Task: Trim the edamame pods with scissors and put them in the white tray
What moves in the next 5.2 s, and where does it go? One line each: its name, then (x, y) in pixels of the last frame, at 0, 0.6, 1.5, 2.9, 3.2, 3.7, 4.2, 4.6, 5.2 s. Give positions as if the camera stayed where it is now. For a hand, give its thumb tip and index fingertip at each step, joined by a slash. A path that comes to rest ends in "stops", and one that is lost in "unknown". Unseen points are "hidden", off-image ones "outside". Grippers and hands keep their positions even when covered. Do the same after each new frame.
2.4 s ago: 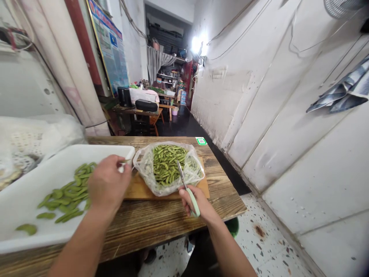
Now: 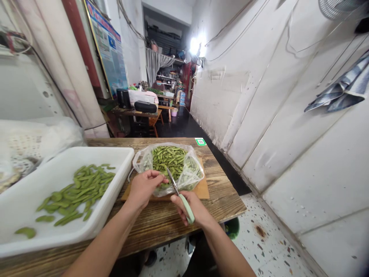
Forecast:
left hand: (165, 174)/(163, 175) (167, 177)/(163, 183) (165, 175)/(165, 172) (169, 174)/(164, 177) (170, 176)/(166, 181) (148, 167)/(150, 164) (169, 173)/(171, 173) (172, 177)/(172, 177) (171, 170)/(166, 171)
right hand: (170, 197)/(176, 205) (178, 193)/(178, 198) (173, 196)/(175, 203) (172, 197)/(173, 207) (169, 198)/(174, 207) (178, 190)/(180, 198) (178, 194)/(179, 199) (174, 197)/(177, 204) (175, 194)/(175, 204)

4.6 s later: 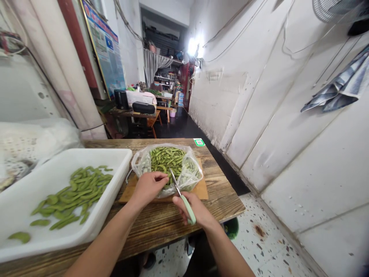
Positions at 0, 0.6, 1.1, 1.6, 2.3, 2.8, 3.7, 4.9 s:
left hand: (170, 177)/(171, 178) (170, 171)/(165, 172) (164, 174)/(161, 177) (164, 175)/(164, 178) (170, 178)/(173, 176) (167, 174)/(168, 172) (167, 176)/(168, 176) (132, 167)/(131, 164)

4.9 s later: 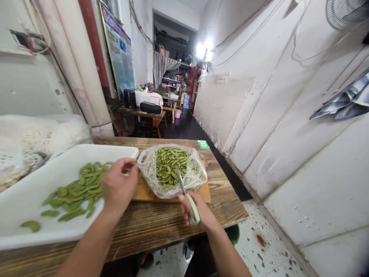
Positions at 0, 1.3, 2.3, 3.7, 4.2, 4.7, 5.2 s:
scissors with pale green handles: (186, 195) (188, 198) (185, 199) (180, 197) (178, 199) (191, 193) (193, 195)
left hand: (139, 165)/(137, 162) (173, 175)/(176, 174) (172, 179)/(174, 183) (171, 170)/(164, 178) (171, 173)/(164, 179) (144, 165)/(143, 161) (178, 175)/(181, 177)
right hand: (178, 195)/(180, 202) (179, 198)/(178, 201) (175, 203)/(178, 208) (172, 199)/(171, 206) (169, 200)/(173, 208) (184, 190)/(182, 198) (187, 194)/(182, 198)

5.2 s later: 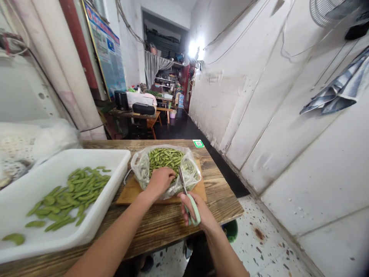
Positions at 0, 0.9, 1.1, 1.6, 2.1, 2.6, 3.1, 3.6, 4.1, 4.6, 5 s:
scissors with pale green handles: (187, 195) (180, 198) (178, 198) (179, 197) (177, 197) (176, 199) (172, 201) (184, 194) (182, 197) (184, 197) (181, 197)
green edamame pod: hidden (165, 177) (163, 177) (160, 175) (160, 178) (162, 181) (159, 183) hidden hidden hidden hidden
left hand: (172, 176)/(176, 178) (164, 177)/(161, 182) (162, 175)/(155, 183) (163, 174)/(160, 171) (165, 175)/(161, 172) (168, 180)/(162, 179) (159, 179)/(156, 180) (169, 174)/(172, 174) (172, 176)/(175, 179) (167, 174)/(163, 176) (168, 179)/(166, 176)
right hand: (180, 195)/(177, 199) (172, 195)/(171, 205) (169, 198)/(172, 207) (169, 200)/(169, 204) (167, 201)/(167, 203) (166, 204)/(166, 206) (163, 204)/(167, 209) (176, 195)/(176, 199) (173, 199)/(173, 201) (176, 196)/(176, 202) (171, 198)/(173, 204)

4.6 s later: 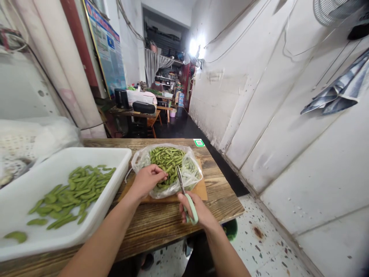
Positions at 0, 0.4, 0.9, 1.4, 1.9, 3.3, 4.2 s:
scissors with pale green handles: (186, 195) (182, 195) (179, 197) (179, 197) (180, 196) (189, 195) (176, 198)
left hand: (169, 172)/(164, 174) (169, 177)/(168, 175) (168, 174)/(164, 171) (169, 176)/(165, 173) (167, 174)/(163, 176) (177, 172)/(176, 170) (166, 176)/(164, 174)
right hand: (177, 194)/(177, 200) (172, 196)/(175, 203) (171, 199)/(171, 205) (171, 199)/(174, 207) (170, 199)/(171, 201) (181, 194)/(180, 196) (167, 199)/(171, 208)

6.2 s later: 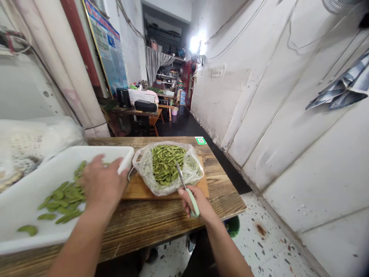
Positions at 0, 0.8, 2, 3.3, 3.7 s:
scissors with pale green handles: (187, 190) (187, 192) (180, 195) (184, 195) (180, 196)
green edamame pod: hidden (168, 172) (163, 173) (164, 174) (163, 178)
left hand: (132, 167)/(129, 163) (172, 171)/(172, 171) (169, 173)/(165, 174) (167, 172)/(169, 173) (165, 176)/(167, 178)
right hand: (178, 191)/(179, 196) (177, 195)/(179, 198) (173, 198)/(173, 202) (176, 198)/(176, 198) (170, 201)/(173, 203)

